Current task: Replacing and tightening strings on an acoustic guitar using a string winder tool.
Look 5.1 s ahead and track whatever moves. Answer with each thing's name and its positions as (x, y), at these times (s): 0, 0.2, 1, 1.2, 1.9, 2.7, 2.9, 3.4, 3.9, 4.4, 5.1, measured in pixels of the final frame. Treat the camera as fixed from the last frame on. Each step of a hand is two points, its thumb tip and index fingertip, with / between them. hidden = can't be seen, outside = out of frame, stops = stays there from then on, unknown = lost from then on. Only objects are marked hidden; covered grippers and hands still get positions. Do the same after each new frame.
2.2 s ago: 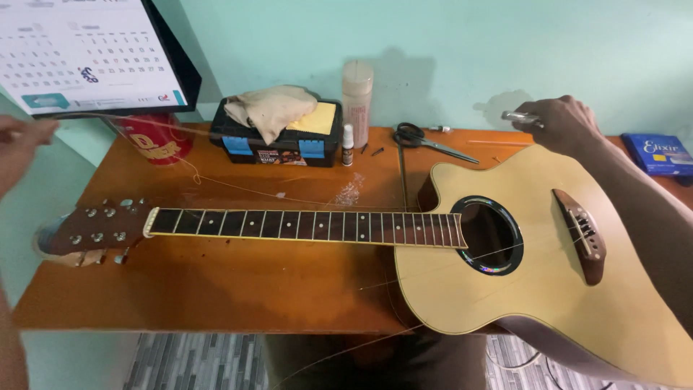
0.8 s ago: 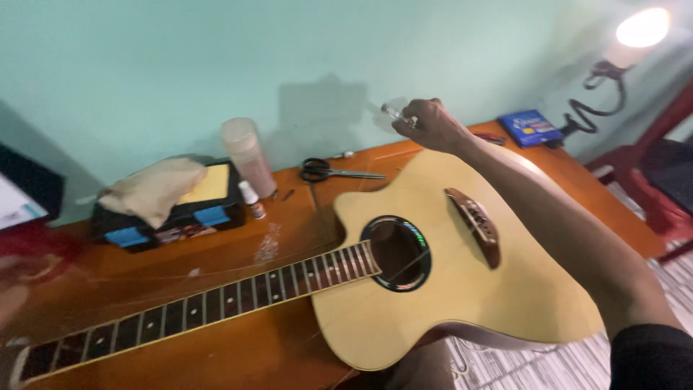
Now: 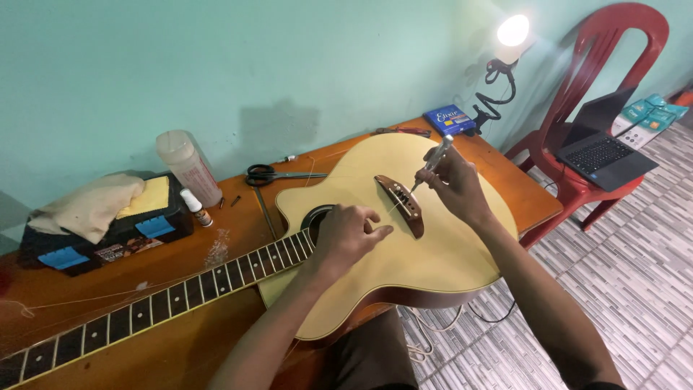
clear-handled screwdriver: (435, 157) (429, 163) (397, 171) (395, 172) (386, 175) (391, 174) (391, 175) (390, 178) (376, 189) (362, 208) (349, 219)
thin guitar string: (381, 216) (375, 214) (373, 215) (372, 214) (372, 214) (371, 213) (372, 212) (371, 212) (366, 207) (347, 219) (289, 238)
left hand: (388, 230)/(379, 222) (372, 220)/(374, 231) (362, 216)/(348, 236) (361, 216)/(348, 235) (361, 212)/(349, 233) (362, 212)/(352, 236) (361, 212)/(352, 234) (360, 214)/(350, 237) (358, 211)/(354, 233) (344, 225)/(337, 239) (279, 250)/(268, 273)
right hand: (416, 172)/(425, 159) (412, 178)/(421, 166) (392, 189)/(407, 180) (391, 189)/(404, 180) (387, 192)/(396, 182) (388, 192)/(401, 183) (388, 192)/(401, 183) (389, 192)/(399, 184) (378, 198)/(387, 191) (371, 216)/(369, 203) (373, 214)/(367, 210)

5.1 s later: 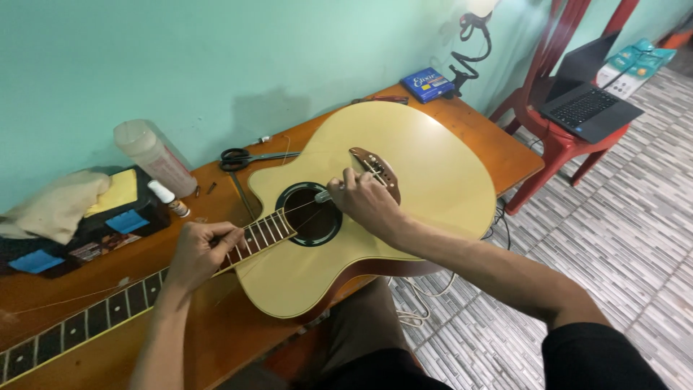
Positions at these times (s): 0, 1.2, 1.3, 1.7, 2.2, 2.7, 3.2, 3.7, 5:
clear-handled screwdriver: (325, 195) (379, 161) (376, 163) (368, 168) (386, 169) (382, 162) (361, 133) (223, 141) (287, 99)
thin guitar string: (265, 220) (256, 220) (254, 223) (253, 225) (251, 226) (252, 224) (251, 227) (248, 224) (221, 233)
black bridge pin: hidden hidden hidden hidden hidden hidden hidden (223, 155) (202, 192)
left hand: (249, 232)/(239, 257) (235, 230)/(237, 249) (237, 231)/(238, 249) (241, 236)/(235, 256) (244, 234)/(244, 252) (241, 235)/(244, 253) (244, 235)/(245, 252) (235, 239)/(238, 250) (206, 243)/(209, 253)
right hand: (348, 188)/(342, 184) (392, 170)/(391, 167) (389, 168)/(393, 169) (391, 169)/(397, 198) (391, 174)/(398, 166) (396, 167)/(385, 164) (356, 147)/(359, 150) (228, 158)/(224, 149) (282, 114)/(289, 119)

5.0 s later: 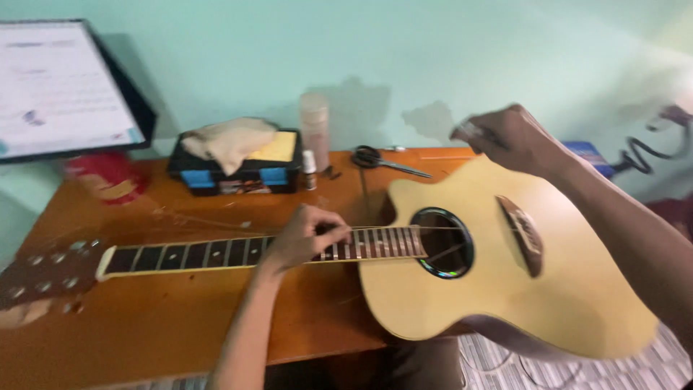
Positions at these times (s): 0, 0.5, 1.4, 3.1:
clear-handled screwdriver: (476, 130) (550, 232) (555, 231) (498, 146)
thin guitar string: (368, 229) (392, 231) (392, 237) (175, 178)
left hand: (352, 231)/(351, 242) (366, 236)/(364, 249) (364, 239)/(365, 251) (41, 201)/(40, 207)
right hand: (464, 141)/(467, 149) (533, 237)/(531, 229) (548, 227)/(541, 218) (507, 152)/(492, 141)

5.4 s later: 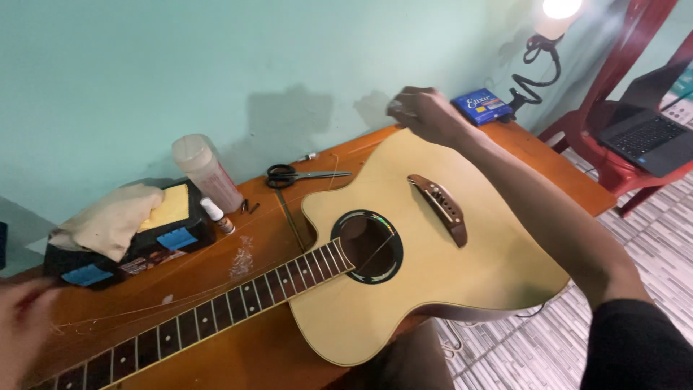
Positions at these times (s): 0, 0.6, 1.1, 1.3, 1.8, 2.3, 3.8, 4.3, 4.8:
clear-handled screwdriver: (398, 108) (484, 155) (462, 156) (459, 155) (444, 165) (429, 169) (393, 207) (389, 217) (383, 229)
thin guitar string: (371, 258) (344, 267) (349, 234) (346, 232) (346, 234) (347, 233) (365, 231) (334, 247) (334, 246)
left hand: (85, 276)/(83, 263) (422, 211)/(415, 212) (405, 205)/(406, 219) (400, 207)/(409, 214) (398, 207)/(408, 213) (401, 211)/(407, 214) (344, 234)/(351, 246) (299, 257)/(308, 269) (300, 255)/(306, 269)
right hand: (389, 113)/(389, 114) (455, 167)/(458, 161) (445, 173)/(454, 157) (451, 173)/(449, 157) (451, 177)/(439, 169) (449, 188)/(435, 176) (428, 207)/(395, 191) (416, 213)/(405, 206) (408, 216)/(406, 217)

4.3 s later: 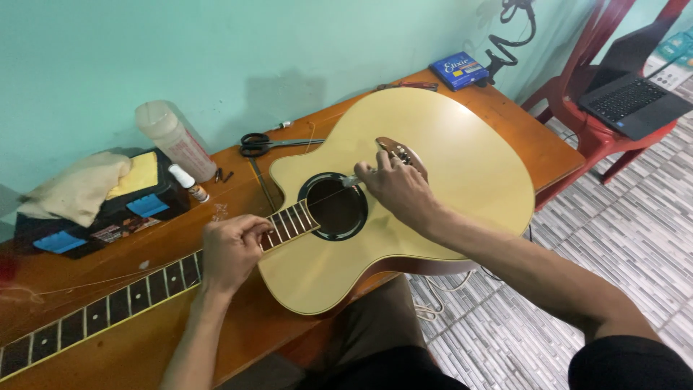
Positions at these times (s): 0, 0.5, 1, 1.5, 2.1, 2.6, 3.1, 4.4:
clear-handled screwdriver: (353, 180) (350, 193) (420, 118) (435, 143) (429, 146) (416, 160) (429, 142) (406, 149)
left hand: (262, 221)/(272, 232) (262, 218)/(268, 231) (265, 217)/(270, 231) (264, 218)/(270, 232) (265, 216)/(270, 230) (267, 215)/(270, 230) (266, 217)/(270, 230) (275, 209)/(282, 220)
right hand: (380, 175)/(368, 169) (375, 179)/(372, 180) (414, 140)/(415, 132) (421, 159)/(426, 155) (412, 164)/(416, 156) (418, 165)/(414, 158) (421, 148)/(418, 139) (424, 157)/(413, 153)

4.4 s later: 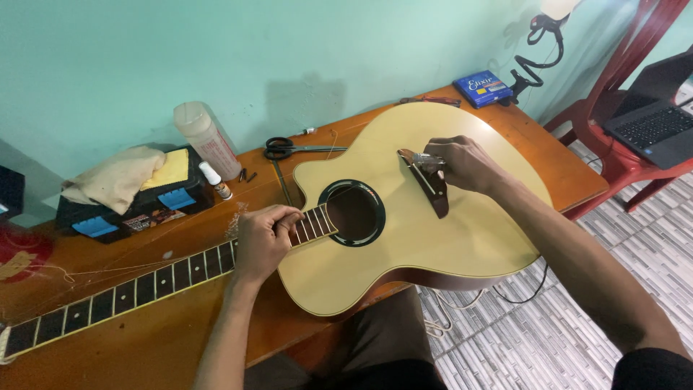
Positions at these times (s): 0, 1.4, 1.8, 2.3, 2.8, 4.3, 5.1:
clear-handled screwdriver: (427, 161) (438, 105) (419, 97) (408, 93) (354, 107) (257, 149) (262, 96)
thin guitar string: (323, 204) (163, 339) (134, 298) (86, 234) (136, 271) (134, 267) hidden
black bridge pin: hidden (437, 123) hidden hidden hidden (257, 171) (256, 176)
left hand: (297, 210)/(303, 220) outside outside outside outside (43, 269)/(39, 264) (210, 221)/(212, 214)
right hand: (444, 170)/(433, 166) (463, 115)/(437, 104) (429, 113)/(413, 108) (425, 102)/(412, 94) (375, 100)/(367, 109) (268, 162)/(272, 159) (256, 113)/(268, 103)

